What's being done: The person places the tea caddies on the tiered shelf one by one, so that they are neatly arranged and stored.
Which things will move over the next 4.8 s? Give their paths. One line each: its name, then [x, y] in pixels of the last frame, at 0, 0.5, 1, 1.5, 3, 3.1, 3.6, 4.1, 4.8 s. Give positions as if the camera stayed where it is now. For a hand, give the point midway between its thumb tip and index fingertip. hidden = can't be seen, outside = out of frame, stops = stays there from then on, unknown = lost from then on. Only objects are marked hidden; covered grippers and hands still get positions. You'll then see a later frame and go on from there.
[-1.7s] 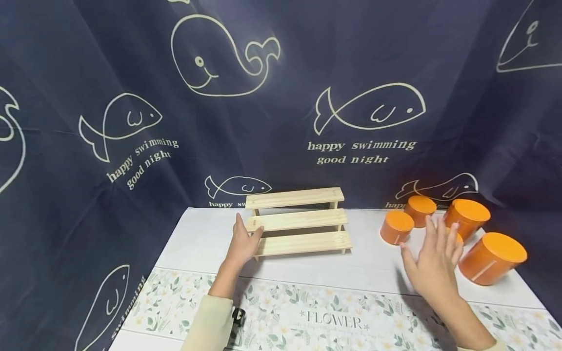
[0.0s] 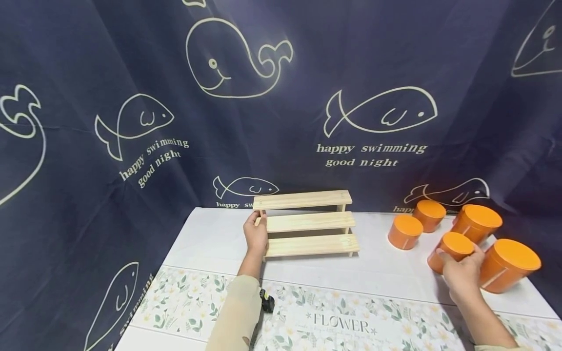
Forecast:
slim orange tea caddy: [450, 253] [435, 250] [417, 242] [399, 236] [340, 228] [337, 227] [327, 224] [321, 221] [304, 214]
right hand: [466, 246] [450, 239] [429, 231] [409, 225] [348, 220] [345, 219] [334, 215] [328, 213] [310, 208]

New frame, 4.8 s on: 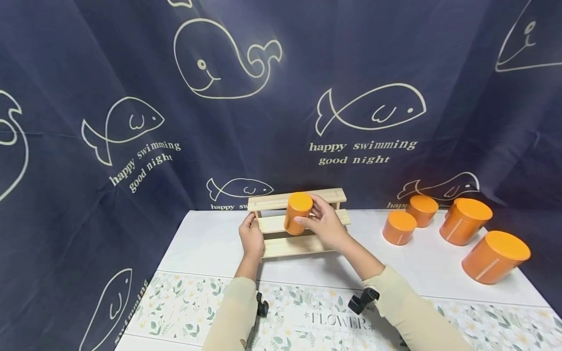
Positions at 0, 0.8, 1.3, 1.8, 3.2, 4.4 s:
slim orange tea caddy: [298, 214] [285, 203] [282, 198] [276, 197] [265, 188] [263, 187]
right hand: [304, 207] [291, 197] [289, 190] [284, 187] [277, 186] [285, 190]

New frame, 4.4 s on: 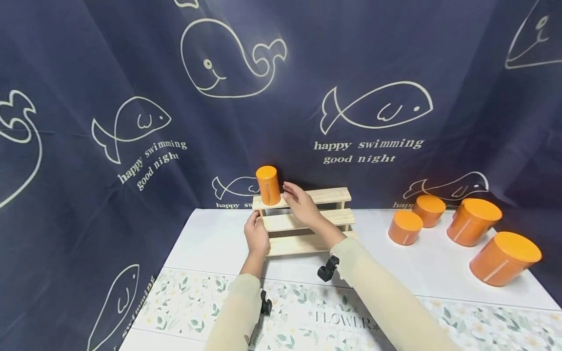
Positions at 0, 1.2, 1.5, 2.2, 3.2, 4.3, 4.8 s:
right hand: [290, 189] [325, 206] [341, 211] [386, 200] [456, 230] [508, 246] unknown

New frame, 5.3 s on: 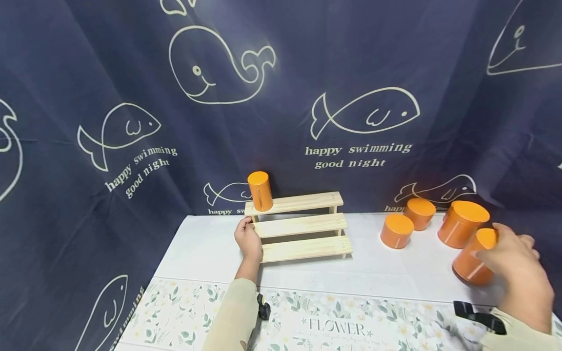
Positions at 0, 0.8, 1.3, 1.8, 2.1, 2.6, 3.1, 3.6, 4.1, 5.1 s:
large orange tea caddy: [482, 257] [453, 231] [446, 220] [437, 221] [428, 218] [409, 215] [391, 209] [361, 208] [344, 205] [308, 206]
right hand: [497, 241] [466, 213] [463, 199] [460, 194] [451, 191] [426, 187] [403, 183] [374, 189] [354, 194] [317, 203]

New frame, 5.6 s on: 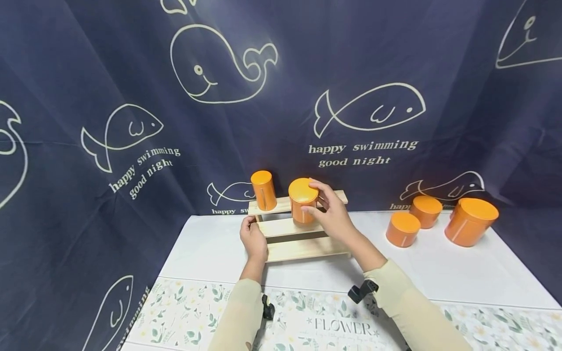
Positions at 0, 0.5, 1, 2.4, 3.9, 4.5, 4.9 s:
large orange tea caddy: [304, 202] [300, 195] [296, 189] [291, 184] stops
right hand: [311, 196] [311, 183] [308, 183] [304, 192] [316, 204] [339, 210] [357, 206]

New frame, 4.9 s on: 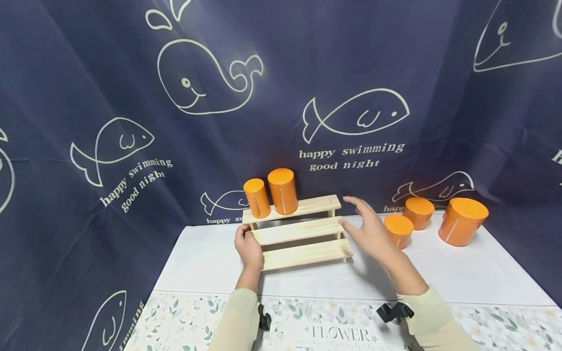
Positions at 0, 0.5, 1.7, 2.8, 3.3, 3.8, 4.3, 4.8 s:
large orange tea caddy: [463, 221] [463, 221] [463, 221] [463, 220] [467, 217] [468, 208] [460, 204] [446, 198]
right hand: [348, 209] [378, 197] [455, 190] [474, 221] [478, 216] [480, 206] [470, 201] [455, 197]

